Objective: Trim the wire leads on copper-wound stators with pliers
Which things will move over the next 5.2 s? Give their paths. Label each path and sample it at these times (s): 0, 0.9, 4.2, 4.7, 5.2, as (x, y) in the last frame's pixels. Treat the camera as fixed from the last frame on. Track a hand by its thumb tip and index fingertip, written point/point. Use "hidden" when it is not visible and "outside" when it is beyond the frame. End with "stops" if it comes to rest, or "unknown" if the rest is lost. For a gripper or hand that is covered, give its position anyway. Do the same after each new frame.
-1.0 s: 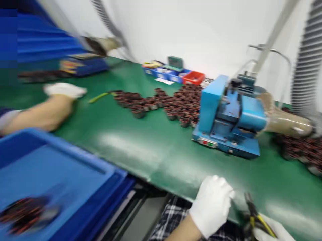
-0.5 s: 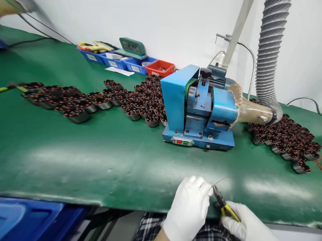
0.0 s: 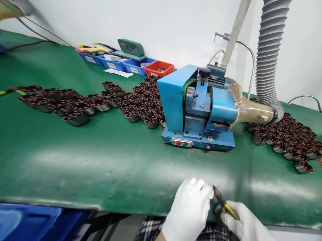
yellow-handled cutting pliers: (224, 204) (239, 171) hidden hidden (245, 182)
copper-wound stator: hidden (195, 190) hidden (199, 220) (200, 235)
left hand: (203, 198)/(209, 202) (206, 202)/(203, 182) unknown
right hand: (221, 215)/(219, 210) (236, 174)/(239, 164) unknown

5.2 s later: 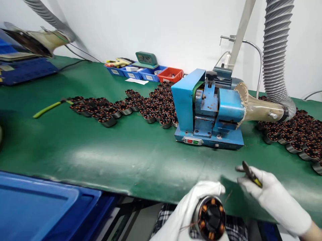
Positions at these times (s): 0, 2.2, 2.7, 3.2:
yellow-handled cutting pliers: (251, 175) (244, 201) (253, 173) (257, 168)
copper-wound stator: (210, 217) (215, 230) (215, 226) (224, 197)
left hand: (216, 212)/(217, 189) outside/(227, 210) outside/(227, 205) unknown
right hand: (238, 179)/(235, 173) (234, 203)/(222, 180) (245, 174)/(244, 175) (215, 216)/(229, 181)

